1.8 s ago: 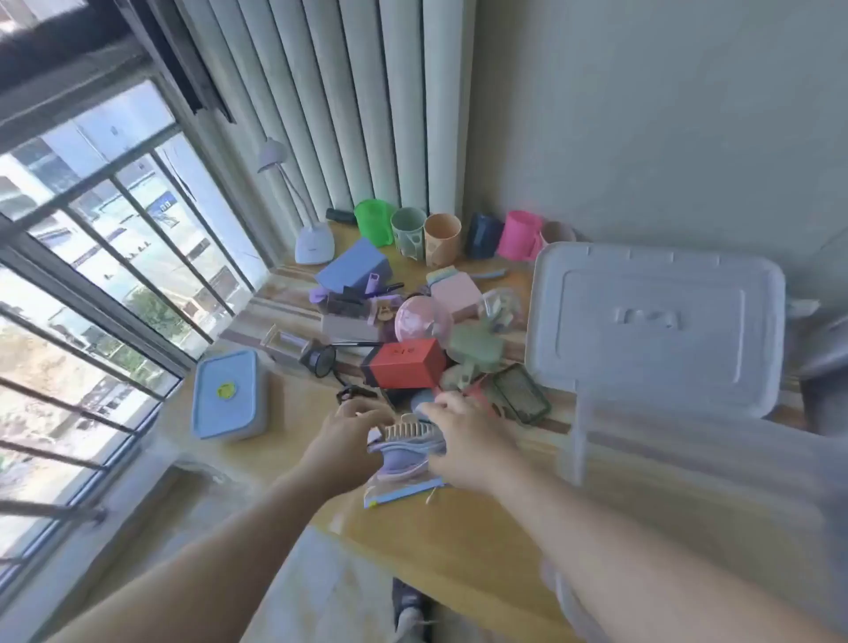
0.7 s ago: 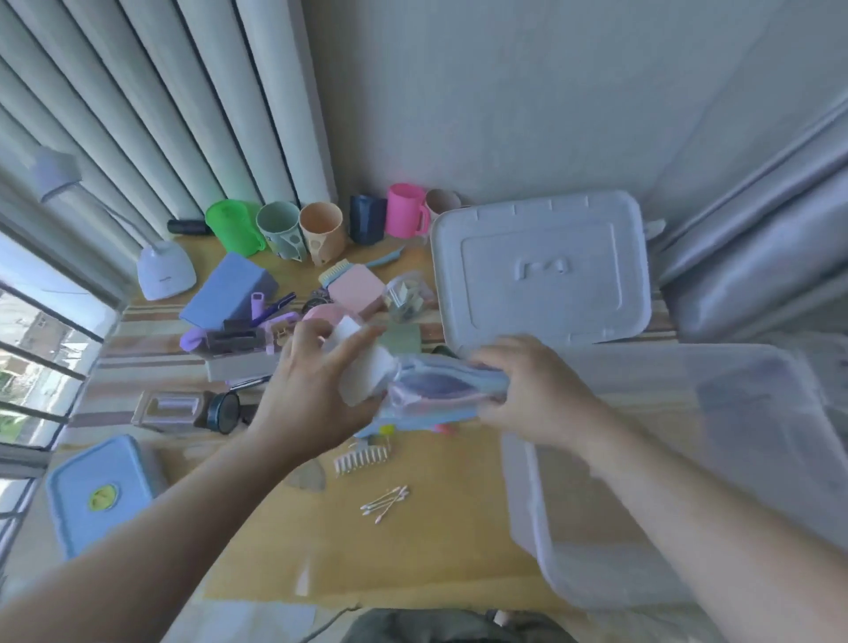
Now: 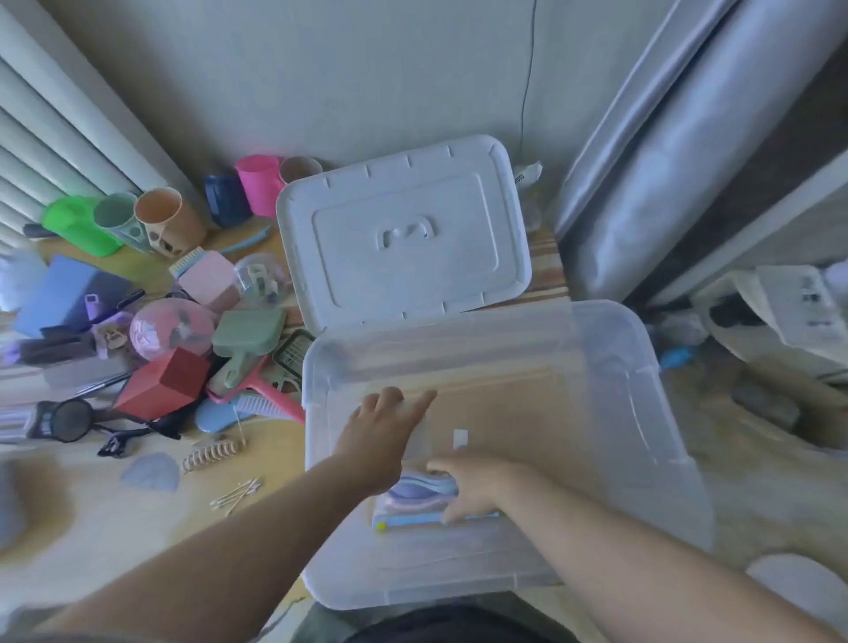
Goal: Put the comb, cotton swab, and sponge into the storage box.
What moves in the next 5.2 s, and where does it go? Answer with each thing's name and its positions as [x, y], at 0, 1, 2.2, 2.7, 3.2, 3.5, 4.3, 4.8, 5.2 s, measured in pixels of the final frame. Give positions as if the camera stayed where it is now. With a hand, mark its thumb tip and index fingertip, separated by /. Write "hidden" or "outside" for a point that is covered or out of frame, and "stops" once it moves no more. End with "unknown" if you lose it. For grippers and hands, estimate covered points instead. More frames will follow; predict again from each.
white patterned sponge: [331, 380] [436, 410] [383, 408] stops
beige claw hair clip: [212, 453] [212, 453] [227, 451] [207, 474] [181, 462] [179, 418] [414, 431] [437, 422] [428, 412]
bunch of cotton swabs: [236, 496] [236, 496] [236, 496] [226, 512] [238, 495] [211, 425] [426, 439] hidden hidden
left hand: [381, 455]/[428, 391] [414, 450]/[405, 440] [197, 475]/[214, 436] [193, 478]/[186, 465] [173, 475]/[160, 453] [170, 421]/[158, 415] [388, 446]/[403, 423] [414, 433]/[429, 392] [438, 488]/[421, 429]
right hand: [443, 519]/[431, 464] [445, 437]/[443, 388] [223, 475]/[218, 470] [250, 496]/[248, 491] [257, 488]/[255, 480] [234, 434]/[222, 432] [439, 442]/[433, 428] [450, 420]/[461, 419] [433, 405]/[444, 428]

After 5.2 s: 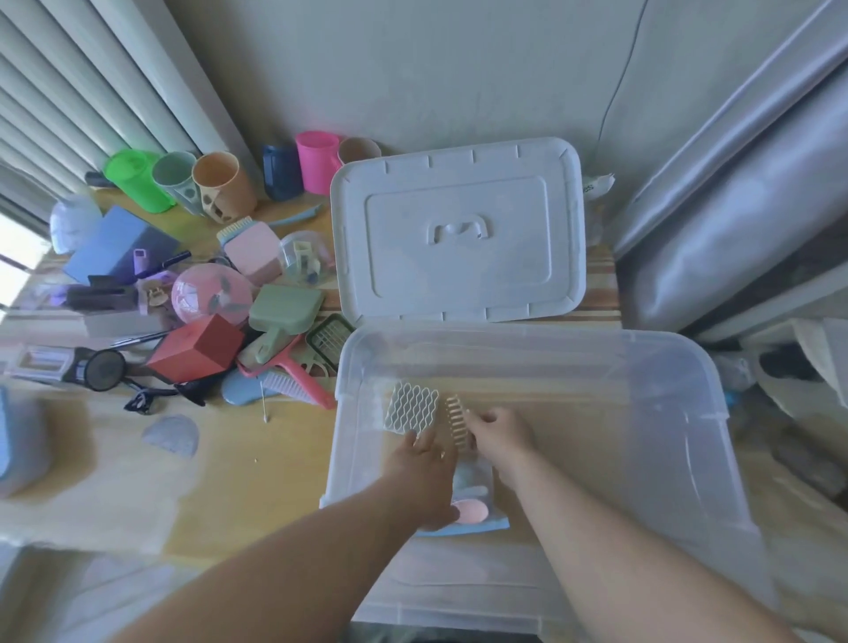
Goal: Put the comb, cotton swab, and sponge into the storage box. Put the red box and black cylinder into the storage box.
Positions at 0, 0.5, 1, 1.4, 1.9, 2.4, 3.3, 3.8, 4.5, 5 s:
red box with black end: [195, 347] [195, 347] [195, 347] [187, 346] [271, 318] [287, 304] [556, 523] stops
black cylinder: [197, 390] [197, 390] [197, 391] [198, 391] [242, 351] [250, 357] [516, 445] [508, 462] [552, 481] [575, 480]
left hand: [458, 503]/[447, 437] [419, 429]/[441, 410] [148, 398]/[150, 352] [145, 374]/[150, 332] [193, 390]/[196, 366] [185, 413]/[207, 379] [483, 477]/[473, 451] [505, 476]/[501, 453] [476, 529]/[491, 507] [325, 353]/[337, 333]
right hand: [463, 414]/[471, 440] [459, 405]/[456, 401] [228, 387]/[224, 355] [193, 371]/[187, 302] [275, 351]/[286, 311] [295, 349]/[305, 293] [602, 553]/[574, 489] [537, 471]/[522, 450] [563, 489]/[520, 476] [383, 375]/[372, 339]

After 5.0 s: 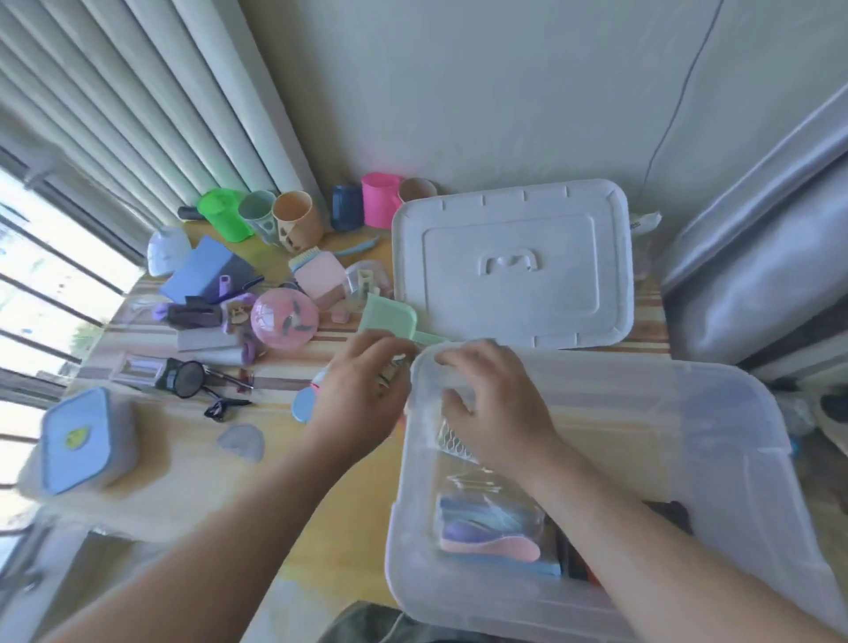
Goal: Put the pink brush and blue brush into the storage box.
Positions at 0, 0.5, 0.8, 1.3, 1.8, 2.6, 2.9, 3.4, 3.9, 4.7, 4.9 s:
pink-handled lint roller: [341, 374] [339, 372] [339, 379] [349, 380] [532, 511] [536, 525] [537, 525] [537, 525] [532, 536] [446, 494] [446, 494]
blue oval brush: [305, 404] [305, 404] [320, 415] [314, 354] [527, 421] [530, 446] [558, 472] [599, 466] [624, 557] [618, 552] [617, 550]
left hand: [402, 369]/[413, 352] [296, 426]/[310, 398] [302, 440]/[305, 398] [303, 395]/[311, 327] [511, 468]/[513, 400] [508, 476]/[523, 417] [528, 489]/[547, 440] [586, 444]/[574, 443] [562, 532]/[550, 475] [273, 403]/[286, 383] [212, 453]/[244, 419]
right hand: [452, 392]/[442, 359] [354, 405]/[361, 386] [354, 406]/[354, 409] [425, 377]/[415, 377] [530, 453]/[520, 460] [553, 481]/[537, 483] [567, 490]/[555, 446] [609, 494]/[597, 439] [640, 590]/[631, 536] [330, 395]/[323, 370] [329, 414]/[331, 386]

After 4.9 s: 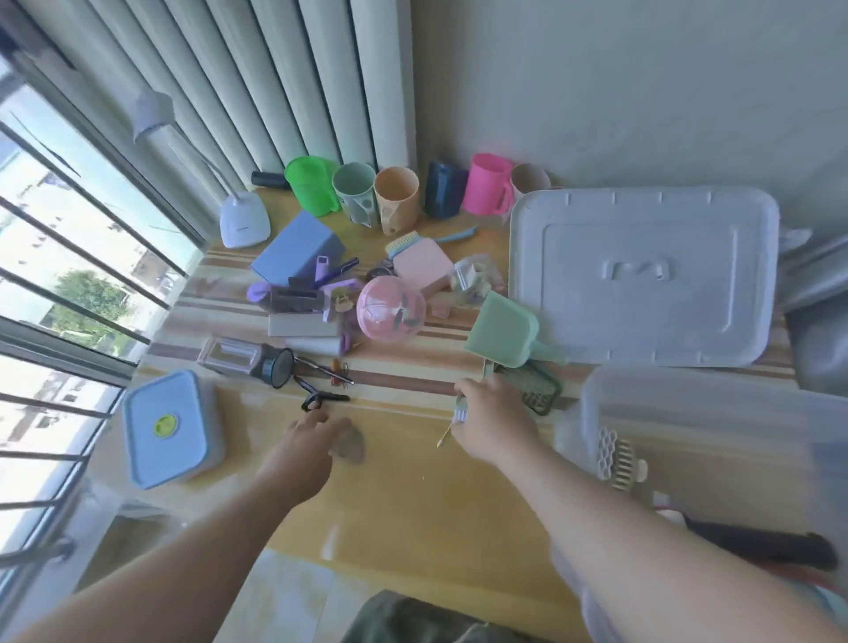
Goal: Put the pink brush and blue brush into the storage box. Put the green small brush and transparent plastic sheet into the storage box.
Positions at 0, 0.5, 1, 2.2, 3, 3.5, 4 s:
small green brush with white bristles: [462, 407] [471, 412] [447, 452] [414, 496] [387, 478] [405, 471] [405, 471]
transparent semicircular plastic sheet: [347, 443] [377, 472] [392, 482] [372, 492] [365, 496] [349, 497] [347, 510]
left hand: [320, 455]/[348, 418] [347, 464]/[355, 442] [370, 472]/[393, 450] [370, 511]/[355, 477] [352, 508]/[352, 489] [347, 520]/[337, 484] [348, 532]/[338, 496]
right hand: [459, 425]/[454, 391] [468, 436]/[476, 385] [450, 473]/[447, 422] [422, 522]/[416, 470] [369, 511]/[369, 471] [371, 497]/[361, 486] [358, 511]/[354, 484]

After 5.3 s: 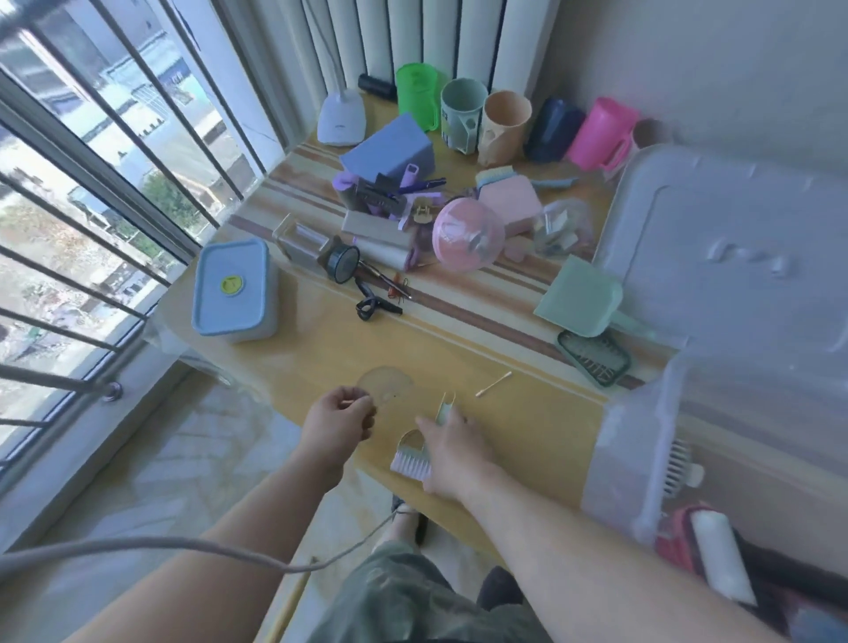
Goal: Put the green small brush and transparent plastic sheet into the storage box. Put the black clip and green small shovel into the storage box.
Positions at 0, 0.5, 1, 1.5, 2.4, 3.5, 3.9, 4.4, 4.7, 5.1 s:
small green brush with white bristles: [419, 451] [617, 311] outside [793, 510] stops
transparent semicircular plastic sheet: [384, 387] [637, 248] outside [733, 484] [726, 496] [726, 496] [726, 496] [726, 496] hidden hidden
black claw hair clip: [372, 304] [372, 304] [372, 304] [372, 304] [372, 304] [372, 304] [390, 325] [502, 304] [689, 360] [827, 488]
single cotton swab: [493, 384] [493, 384] [493, 384] [493, 384] [493, 384] [493, 384] [466, 390] [516, 314] [715, 332] [716, 407]
left hand: [366, 404]/[369, 405] [598, 261]/[609, 262] [835, 469]/[833, 463] [725, 483]/[726, 462] [749, 510]/[748, 493] [431, 322]/[435, 313] [379, 327]/[389, 316] [508, 283]/[500, 296] [697, 337]/[696, 316] [665, 292]/[676, 281]
right hand: [426, 478]/[424, 422] [672, 295]/[665, 272] outside outside [770, 503]/[765, 470] [482, 388]/[475, 377] [479, 390]/[484, 396] [517, 328]/[527, 342] [736, 364]/[754, 369] [847, 518]/outside

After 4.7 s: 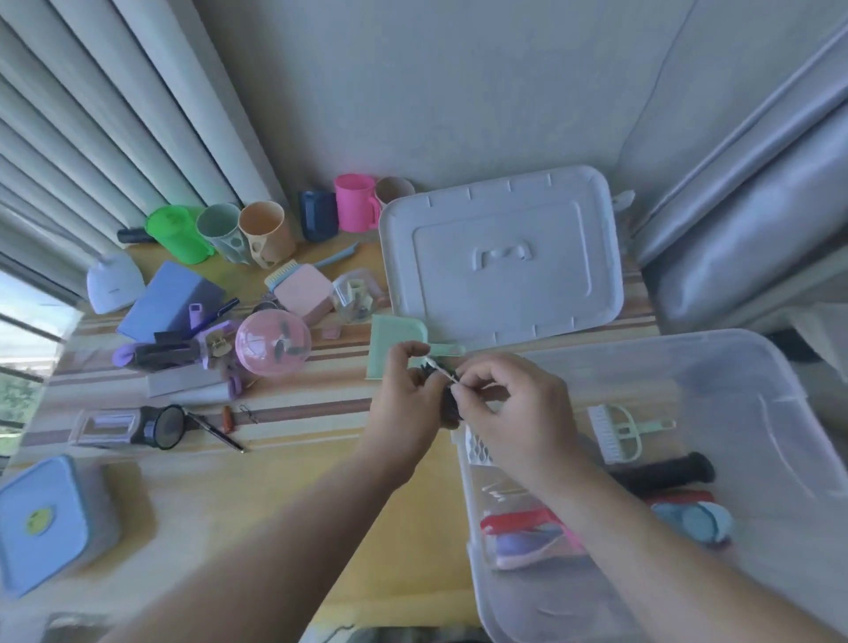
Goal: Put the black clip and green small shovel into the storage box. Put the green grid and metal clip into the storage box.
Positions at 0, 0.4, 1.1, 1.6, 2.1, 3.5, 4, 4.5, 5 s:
black claw hair clip: [444, 394] [599, 420] [570, 435] stops
single cotton swab: [441, 370] [492, 407] [554, 453] hidden hidden hidden hidden hidden hidden
small green dustpan: [398, 339] [398, 339] [373, 346] [542, 428] [514, 475] [467, 468] stops
dark green grid soap dish: [419, 384] [419, 384] [419, 384] [419, 384] [419, 385] [321, 434] [337, 447] [342, 449] [328, 446]
slim black and silver metal clip: [217, 432] [217, 432] [217, 432] [217, 432] [217, 432] [217, 432] [215, 412] [245, 424] [255, 431]
left hand: [440, 374]/[435, 357] [428, 331]/[432, 318] [400, 382]/[391, 390] [563, 485]/[551, 479] [457, 375]/[461, 359] [235, 412]/[268, 427] [235, 424]/[239, 421] [239, 445]/[224, 433] [251, 431]/[262, 452]
right hand: [463, 389]/[469, 391] [618, 437]/[620, 437] [576, 455]/[589, 458] [599, 480]/[590, 456] [565, 476]/[557, 464] [291, 485]/[282, 406] [283, 483]/[293, 409] [300, 480]/[301, 414] [283, 495]/[289, 412]

